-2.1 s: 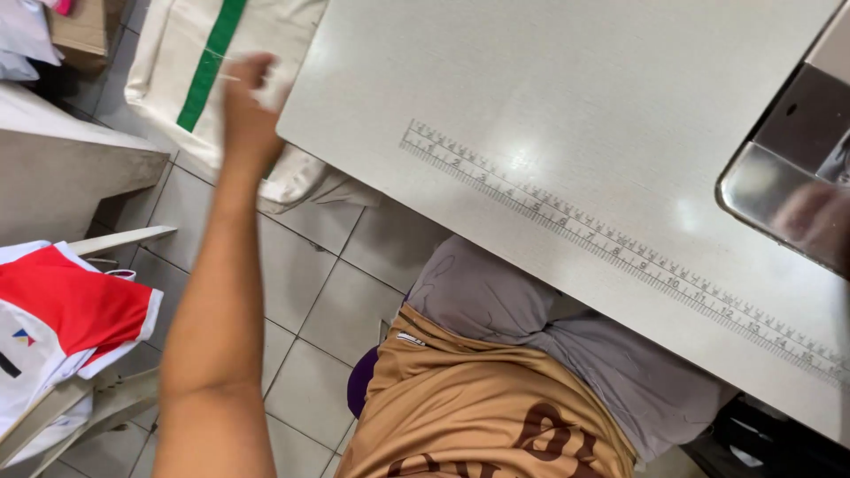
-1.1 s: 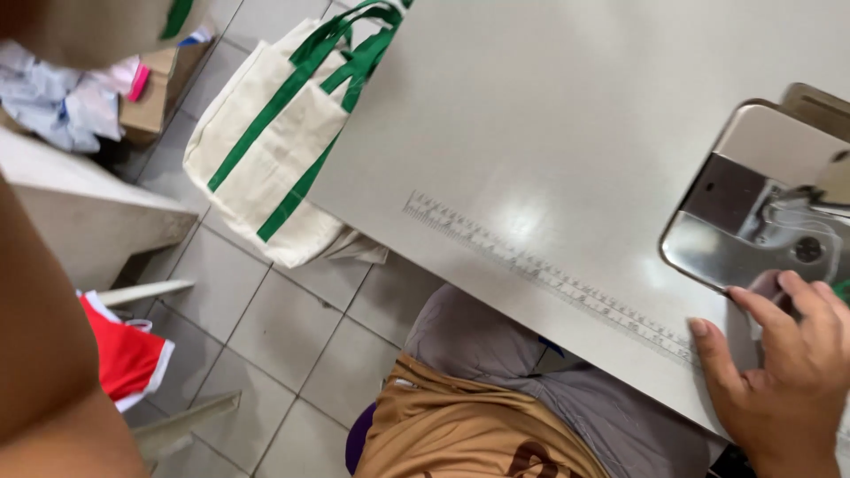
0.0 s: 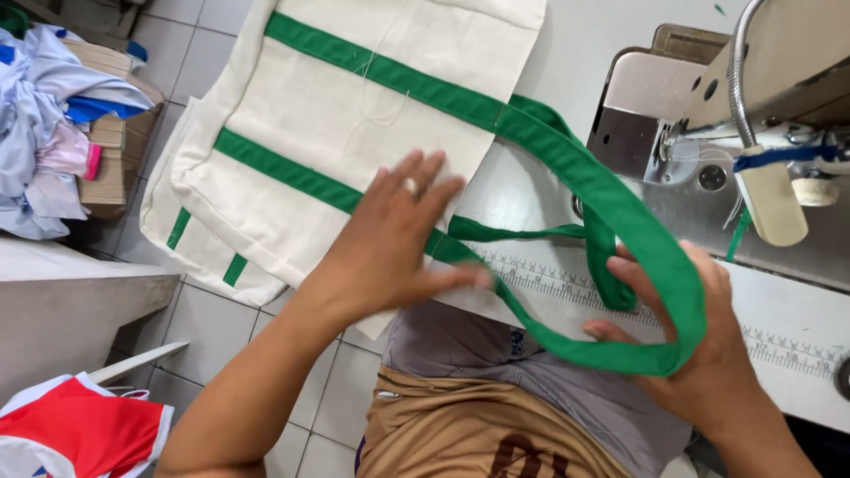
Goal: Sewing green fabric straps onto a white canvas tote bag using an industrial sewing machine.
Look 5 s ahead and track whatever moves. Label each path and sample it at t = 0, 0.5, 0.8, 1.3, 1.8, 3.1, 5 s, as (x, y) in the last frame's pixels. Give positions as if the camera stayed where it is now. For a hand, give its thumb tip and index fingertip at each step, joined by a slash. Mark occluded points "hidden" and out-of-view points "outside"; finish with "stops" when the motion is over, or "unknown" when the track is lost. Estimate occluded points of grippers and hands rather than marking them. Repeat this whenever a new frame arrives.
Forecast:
white canvas tote bag with green straps: (359, 133) (193, 247) (288, 204) (423, 145) (423, 158) (393, 153) (407, 152)
left hand: (490, 283)/(463, 181) (118, 262)/(143, 222) unknown
right hand: (595, 331)/(615, 265) (503, 294)/(510, 222) (479, 316)/(481, 281) (635, 301)/(631, 278) (552, 262)/(554, 235) (517, 265)/(490, 219) outside

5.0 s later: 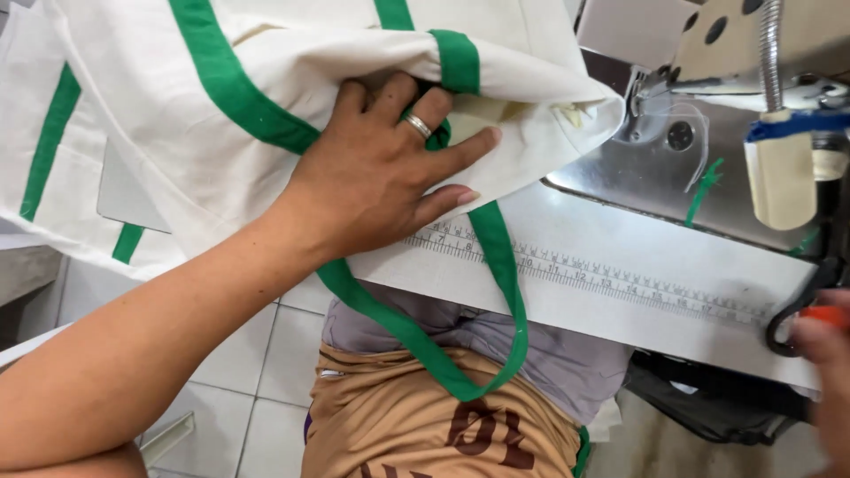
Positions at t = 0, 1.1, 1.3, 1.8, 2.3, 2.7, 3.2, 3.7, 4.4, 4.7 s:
white canvas tote bag with green straps: (325, 113) (321, 121) (324, 114) (320, 118) (323, 113) (330, 108) (318, 115) (320, 115) (318, 111) (299, 150)
orange tailor's chalk: (823, 315) (503, 135) (512, 127) (509, 121) (648, 284) (518, 141) hidden hidden hidden hidden
left hand: (474, 196)/(494, 132) (463, 198)/(477, 123) (454, 200)/(476, 122) (449, 219)/(475, 124) (446, 220)/(470, 125) (454, 216)/(479, 122) (449, 216)/(477, 122) (451, 218)/(478, 122) (452, 219)/(471, 121) (507, 205)/(474, 102)
right hand: (800, 320)/(816, 297) (503, 135)/(498, 130) (504, 138)/(519, 128) (518, 126)/(507, 128) (653, 288)/(654, 280) (524, 142)/(528, 144) (504, 123)/(506, 130) (520, 154)/(536, 177) unknown

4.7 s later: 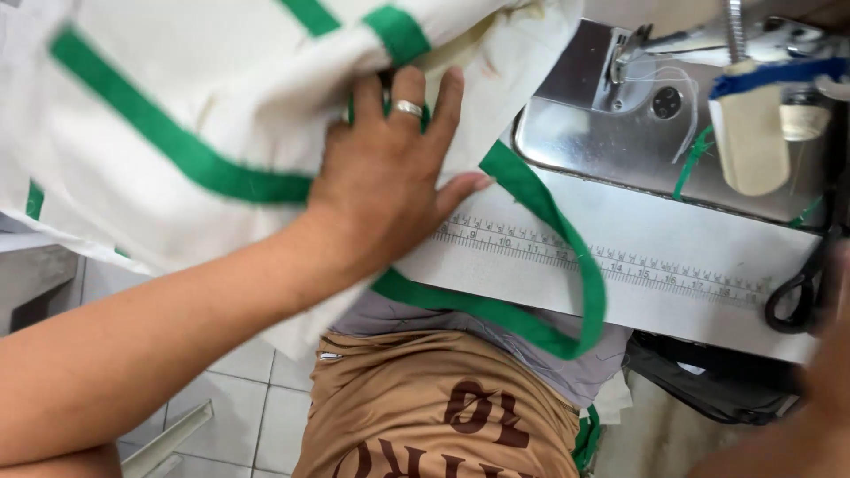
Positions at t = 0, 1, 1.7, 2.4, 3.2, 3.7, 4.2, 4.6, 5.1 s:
white canvas tote bag with green straps: (272, 126) (337, 179) (352, 250) (366, 222) (306, 315) outside (344, 382) (183, 368) (455, 316)
left hand: (490, 177)/(451, 69) (488, 60)/(546, 12) (441, 96)/(432, 79) (482, 259)/(372, 224) (193, 303)/(92, 333) outside (189, 381)/(219, 362) outside/(8, 335) (375, 162)/(381, 165)
right hand: (847, 260)/(827, 242) (499, 230)/(513, 193) (459, 260)/(464, 222) (478, 286)/(463, 248) (377, 269)/(430, 185) (502, 449)/(448, 417) (515, 411)/(506, 401) outside/(268, 417) (617, 267)/(659, 292)

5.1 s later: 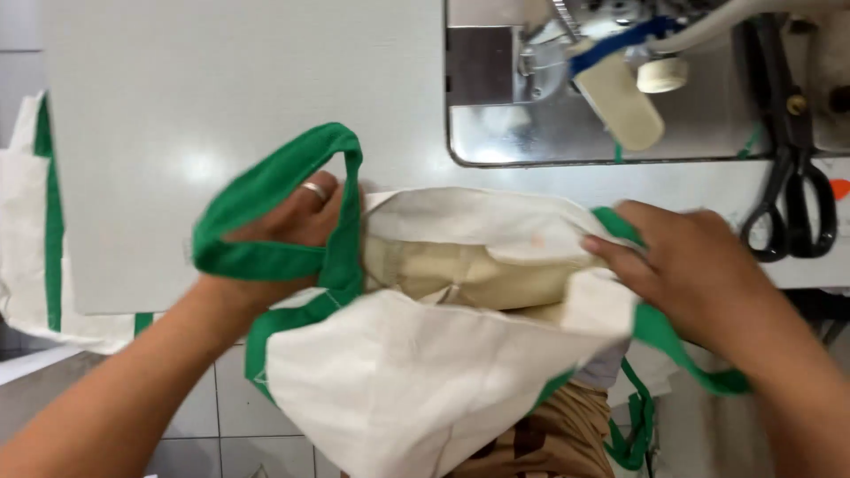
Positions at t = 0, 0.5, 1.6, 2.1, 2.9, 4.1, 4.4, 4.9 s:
white canvas tote bag with green straps: (438, 332) (459, 319) (443, 321) (412, 323) (418, 324) (417, 323) (410, 323) (426, 316)
left hand: (327, 208)/(334, 209) (583, 209)/(456, 12) (455, 266)/(441, 272) (463, 265)/(442, 254) (459, 232)/(451, 245) (457, 226)/(448, 236) (463, 240)/(448, 255) (457, 235)/(460, 241)
right hand: (586, 247)/(633, 260) (565, 238)/(589, 185) (557, 298)/(551, 277) (496, 286)/(516, 251) (509, 258)/(518, 246) (538, 252)/(530, 248) (545, 276)/(523, 260) (561, 285)/(560, 249)

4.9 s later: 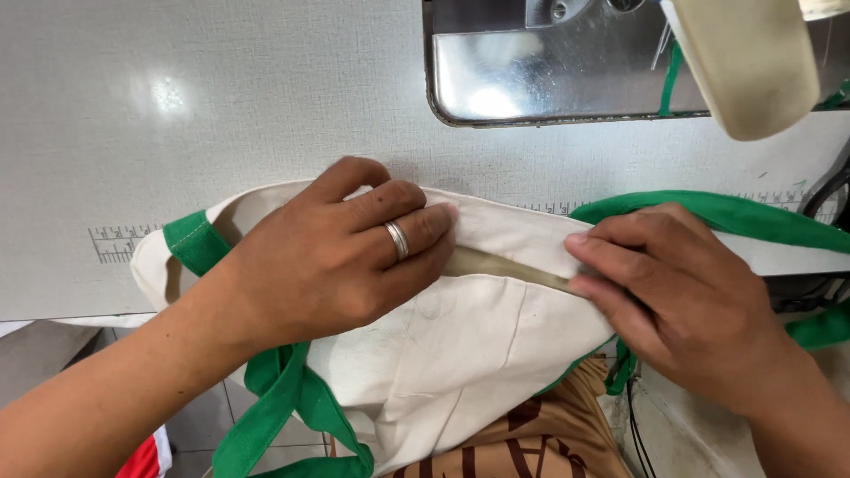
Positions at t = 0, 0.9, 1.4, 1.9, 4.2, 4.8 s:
white canvas tote bag with green straps: (398, 332) (393, 334) (394, 340) (392, 330) (257, 104) (202, 97)
left hand: (437, 228)/(440, 236) (464, 230)/(435, 228) (459, 250)/(451, 239) (399, 296)/(421, 236) outside (487, 198)/(477, 129)
right hand: (570, 283)/(571, 241) (583, 247)/(584, 245) (582, 280)/(557, 270) (578, 300)/(551, 284) (531, 167)/(535, 112) (547, 210)/(573, 174)

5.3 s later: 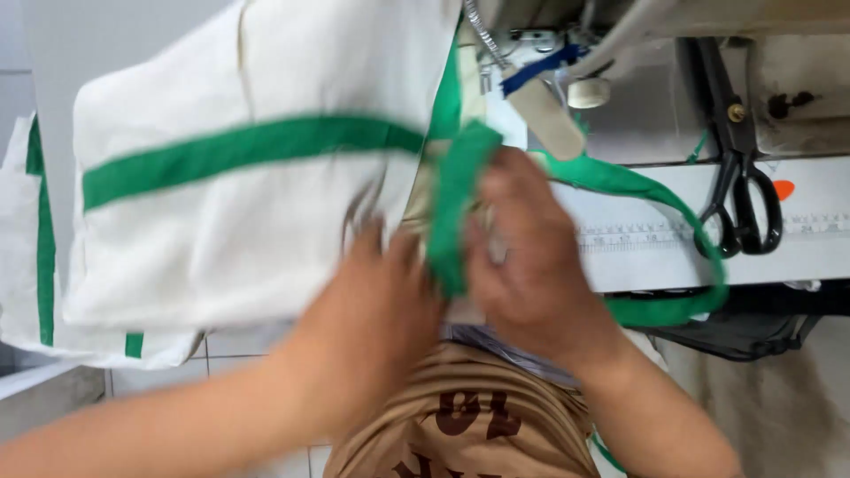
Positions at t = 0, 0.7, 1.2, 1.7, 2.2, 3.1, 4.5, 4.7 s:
white canvas tote bag with green straps: (272, 166) (302, 197) (318, 213) (328, 214) (327, 227) (233, 220) (368, 276) (375, 271)
left hand: (417, 331)/(420, 305) (457, 223)/(440, 207) (419, 280)/(399, 268) (490, 205)/(471, 213) (401, 279)/(385, 302) (390, 234)/(393, 108) (371, 158)/(348, 186) (426, 229)/(406, 161)
right hand: (474, 206)/(443, 177) (437, 333)/(432, 333) (478, 375)/(459, 375) (485, 400)/(477, 390) (486, 402)/(474, 386) (463, 223)/(473, 168) (300, 392)/(313, 392) (347, 427)/(330, 399)

